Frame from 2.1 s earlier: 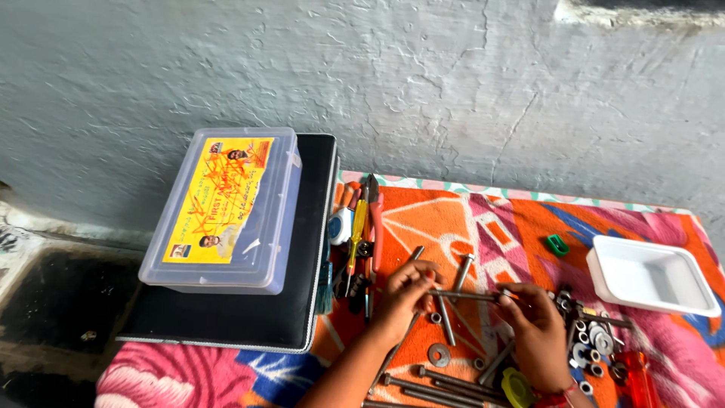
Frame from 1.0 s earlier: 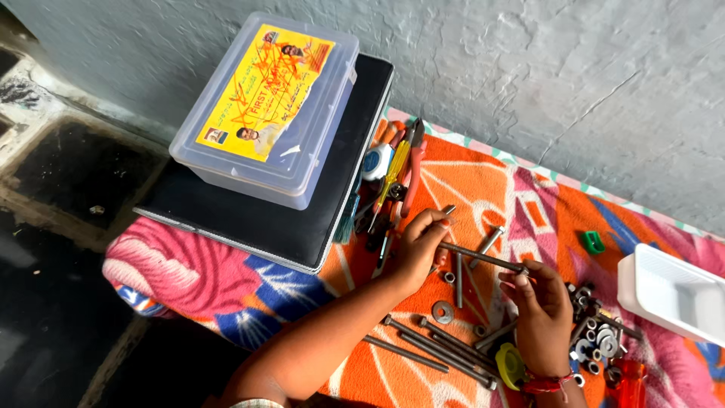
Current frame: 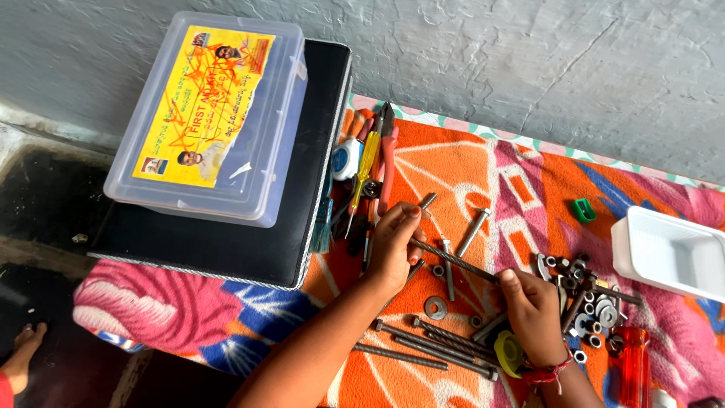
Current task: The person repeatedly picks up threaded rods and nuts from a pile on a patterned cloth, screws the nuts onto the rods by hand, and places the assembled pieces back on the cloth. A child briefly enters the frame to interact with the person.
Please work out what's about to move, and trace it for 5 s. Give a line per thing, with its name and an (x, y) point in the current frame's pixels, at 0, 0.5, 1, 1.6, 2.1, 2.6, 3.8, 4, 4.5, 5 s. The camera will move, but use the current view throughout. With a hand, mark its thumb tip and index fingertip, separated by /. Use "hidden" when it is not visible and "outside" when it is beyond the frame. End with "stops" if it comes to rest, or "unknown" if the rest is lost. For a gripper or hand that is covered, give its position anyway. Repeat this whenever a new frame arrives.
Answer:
steel hex nut: hidden hidden hidden hidden hidden (496, 274) (500, 276) (503, 282) (508, 288) (508, 280)
right hand: (504, 270)/(491, 286) (498, 274)/(494, 285) (502, 270)/(497, 271) (502, 274)/(496, 276) (493, 279)/(492, 279) (487, 284)/(499, 271) (491, 286)/(507, 270) (492, 289)/(509, 277) (497, 288)/(511, 278) (497, 285)/(507, 274)

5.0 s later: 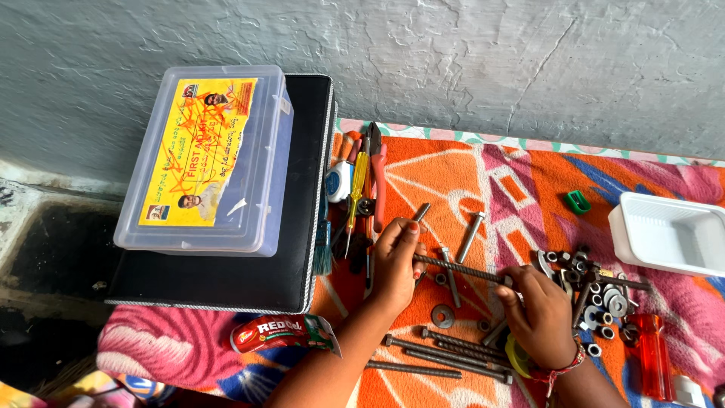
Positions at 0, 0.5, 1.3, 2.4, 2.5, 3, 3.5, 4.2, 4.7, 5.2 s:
long threaded steel bolt: (457, 267) (463, 285) (457, 271) (447, 271) stops
steel hex nut: (506, 280) (514, 303) (503, 283) (492, 280) stops
left hand: (413, 226)/(419, 233) (423, 238)/(428, 245) (411, 226)/(418, 236) (398, 229)/(405, 234) (397, 227)/(404, 233) (405, 227)/(411, 234) (402, 224)/(408, 229) stops
right hand: (497, 286)/(505, 274) (504, 304)/(518, 302) (491, 289)/(500, 271) (482, 309)/(492, 271) (480, 304)/(491, 276) (496, 292)/(498, 277) (473, 305)/(494, 270) (480, 300)/(481, 281) (486, 296)/(486, 266) (497, 293)/(490, 261)

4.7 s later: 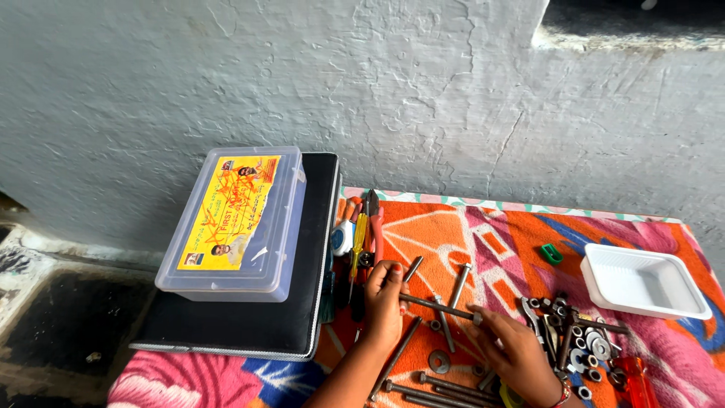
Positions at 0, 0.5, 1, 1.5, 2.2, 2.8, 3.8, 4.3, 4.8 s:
right hand: (475, 335)/(472, 306) (483, 331)/(474, 301) (485, 336)/(474, 308) (484, 340)/(469, 315) (483, 342)/(467, 319) (486, 336)/(472, 308) (486, 337)/(470, 310) (484, 340)/(464, 322) (482, 333)/(469, 311)

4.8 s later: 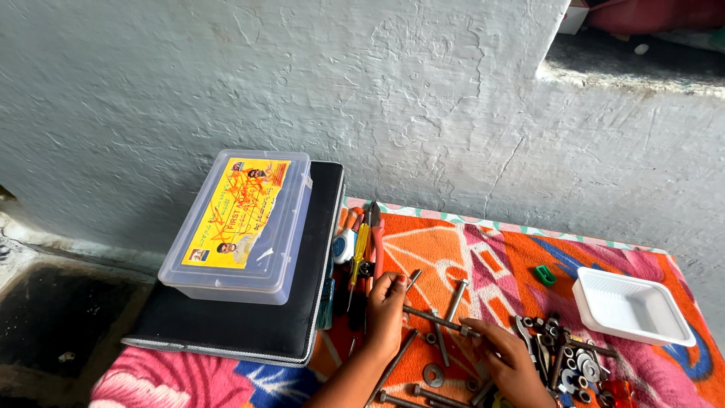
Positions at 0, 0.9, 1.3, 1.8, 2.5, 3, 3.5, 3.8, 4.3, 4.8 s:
right hand: (477, 345)/(465, 323) (478, 350)/(462, 325) (476, 350)/(465, 334) (482, 354)/(463, 322) (467, 349)/(458, 328) (468, 355)/(454, 323) (465, 344)/(455, 324) (468, 344)/(455, 329) (465, 348)/(452, 327) (461, 353)/(453, 329)

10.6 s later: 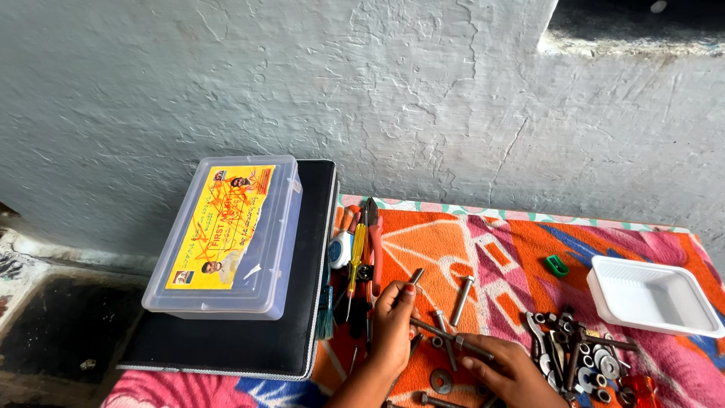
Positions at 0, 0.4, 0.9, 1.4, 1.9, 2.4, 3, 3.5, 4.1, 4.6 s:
long threaded steel bolt: (447, 337) (447, 333) (448, 333) (451, 341) (455, 344) (457, 342) (458, 343) (455, 335) (456, 338) (467, 333)
steel hex nut: (459, 341) (458, 337) (462, 337) (465, 347) (469, 351) (473, 348) (472, 349) (467, 337) (472, 345) (484, 337)
left hand: (411, 289)/(416, 294) (409, 288)/(415, 295) (414, 293)/(421, 300) (422, 298)/(427, 305) (427, 301)/(432, 307) (429, 302)/(434, 309) (433, 307)/(438, 312) (423, 298)/(429, 306) (430, 302)/(435, 308) (435, 304)/(440, 310)
right hand: (466, 362)/(456, 340) (465, 369)/(454, 349) (472, 358)/(464, 330) (467, 356)/(473, 353) (466, 365)/(480, 362) (475, 350)/(490, 361) (480, 345)/(488, 356) (473, 355)/(484, 333) (473, 360)/(476, 343) (485, 349)/(492, 336)

